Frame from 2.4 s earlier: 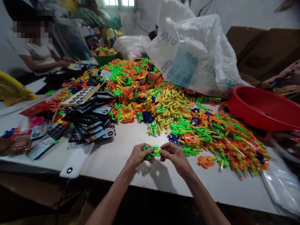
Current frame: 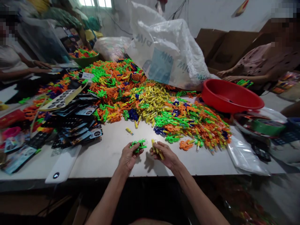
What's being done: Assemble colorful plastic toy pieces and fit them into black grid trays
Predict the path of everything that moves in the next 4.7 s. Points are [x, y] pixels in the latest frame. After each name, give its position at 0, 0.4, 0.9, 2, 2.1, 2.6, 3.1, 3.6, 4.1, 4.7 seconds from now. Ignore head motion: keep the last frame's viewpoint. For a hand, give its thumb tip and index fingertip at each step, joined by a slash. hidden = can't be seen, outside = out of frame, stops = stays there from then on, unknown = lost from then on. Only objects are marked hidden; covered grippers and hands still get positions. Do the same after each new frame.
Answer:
green plastic toy figure: [138, 146] [144, 151] [146, 153] hidden hidden hidden hidden hidden hidden hidden
orange plastic toy figure: hidden hidden hidden [121, 131] [125, 137] [130, 144] [131, 146] [133, 144] [151, 132] [151, 132]
yellow plastic toy figure: hidden hidden hidden hidden hidden [114, 118] [114, 118] [114, 118] [114, 118] [123, 128]
bunch of yellow plastic pegs: [157, 150] [156, 151] [160, 151] [145, 142] [144, 144] [148, 150] [149, 150] [148, 151] hidden hidden
left hand: [141, 144]/[136, 144] [146, 149]/[144, 148] [150, 151]/[147, 151] [127, 131]/[125, 131] [130, 136]/[128, 135] [136, 142]/[135, 142] [136, 143]/[135, 143] [138, 142]/[137, 142] [128, 127]/[127, 124] [126, 131]/[125, 131]
right hand: [152, 145]/[154, 147] [153, 154]/[153, 152] [155, 154]/[156, 153] [138, 137]/[140, 142] [138, 142]/[141, 145] [142, 147]/[143, 149] [142, 148]/[146, 150] [143, 146]/[146, 147] [161, 133]/[165, 138] [141, 139]/[142, 141]

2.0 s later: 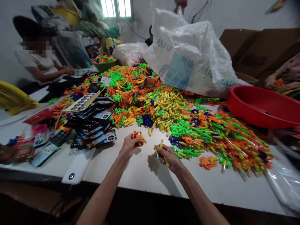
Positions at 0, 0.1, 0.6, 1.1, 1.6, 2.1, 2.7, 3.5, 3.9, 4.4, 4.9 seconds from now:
orange plastic toy figure: [137, 138] [142, 146] [149, 156] [149, 158] [152, 157] [174, 145] [174, 145] hidden hidden hidden hidden
yellow plastic toy figure: hidden hidden [130, 123] [130, 123] [130, 123] [130, 123] [139, 135] [150, 155] [153, 157] [162, 151] hidden
bunch of yellow plastic pegs: [162, 153] [161, 155] [165, 163] [167, 163] [166, 164] hidden hidden [170, 156] [166, 162] hidden hidden
left hand: [141, 138]/[140, 137] [146, 144]/[143, 142] [152, 151]/[150, 151] [152, 153]/[150, 152] [154, 152]/[153, 152] [143, 133]/[141, 129] [141, 137]/[140, 138] [155, 153]/[152, 152] [158, 155]/[155, 153] [157, 148]/[155, 146] [138, 134]/[137, 133]
right hand: [155, 147]/[156, 152] [155, 152]/[157, 155] [159, 159]/[159, 160] [159, 160]/[162, 162] [161, 159]/[164, 159] [182, 145]/[185, 151] [158, 149]/[158, 151] [169, 147]/[171, 149] [165, 150]/[166, 154] [180, 143]/[181, 147] [154, 152]/[150, 149]

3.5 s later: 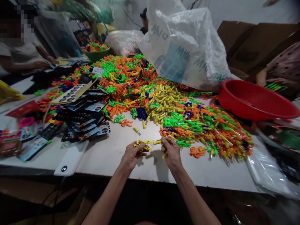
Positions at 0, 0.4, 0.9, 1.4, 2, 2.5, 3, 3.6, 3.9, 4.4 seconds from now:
yellow plastic toy figure: [142, 146] [145, 148] [154, 142] hidden hidden hidden hidden hidden hidden hidden
orange plastic toy figure: [126, 123] [126, 123] [126, 123] [128, 122] [138, 146] [154, 159] [152, 158] [148, 142] hidden hidden
green plastic toy figure: [119, 118] [119, 118] [119, 118] [119, 118] [119, 118] [119, 118] [119, 118] [119, 118] [120, 118] [141, 138]
bunch of yellow plastic pegs: [162, 147] [158, 153] hidden hidden hidden hidden hidden hidden hidden hidden
yellow plastic peg: [136, 131] [136, 131] [136, 131] [136, 131] [136, 131] [136, 131] [136, 131] [136, 131] [136, 131] [151, 135]
left hand: [147, 144]/[144, 143] [150, 146]/[147, 145] [149, 139]/[148, 138] [131, 127]/[130, 126] [143, 146]/[137, 144] [157, 159]/[153, 160] [158, 158]/[154, 159] [152, 141]/[151, 139] [122, 120]/[122, 120] [144, 140]/[141, 135]
right hand: [161, 138]/[163, 141] [157, 141]/[158, 145] [171, 134]/[172, 138] [146, 144]/[143, 141] [144, 161]/[143, 161] [162, 154]/[161, 157] [159, 154]/[159, 150] [159, 139]/[158, 137] [154, 121]/[153, 122] [152, 132]/[152, 136]

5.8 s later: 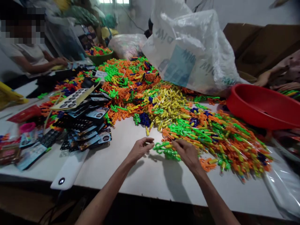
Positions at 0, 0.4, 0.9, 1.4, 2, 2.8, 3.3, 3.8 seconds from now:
green plastic toy figure: [137, 119] [138, 131] [140, 151] [147, 159] [150, 167] [152, 160] [161, 148] hidden
dark blue plastic toy figure: hidden hidden hidden hidden hidden [146, 122] [146, 121] [143, 142]
dark blue plastic toy figure: hidden hidden hidden hidden hidden [141, 119] [139, 125] [137, 132]
right hand: [172, 141]/[173, 145] [148, 131]/[147, 129] [147, 155]/[144, 148] [152, 152]/[156, 145] [154, 160]/[156, 165] [158, 156]/[158, 155] [155, 127]/[157, 126] [153, 132]/[152, 132]

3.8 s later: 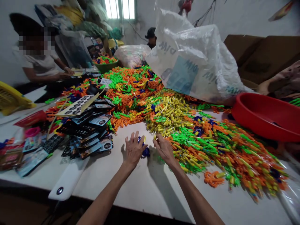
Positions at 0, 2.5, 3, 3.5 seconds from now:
dark blue plastic toy figure: [145, 152] hidden hidden [160, 171]
dark blue plastic toy figure: [140, 141] hidden hidden [129, 138]
right hand: [155, 141]/[154, 141] [140, 139]/[141, 130] [142, 147]/[145, 145] [153, 162]/[155, 163]

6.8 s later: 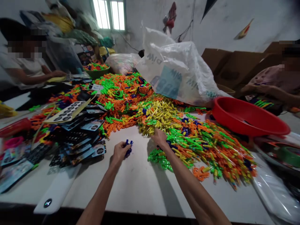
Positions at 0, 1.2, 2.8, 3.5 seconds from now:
dark blue plastic toy figure: hidden [151, 183] [146, 159] [168, 140]
right hand: [153, 136]/[153, 134] [158, 175]/[159, 175] [146, 158]/[148, 150] [171, 140]/[169, 136]

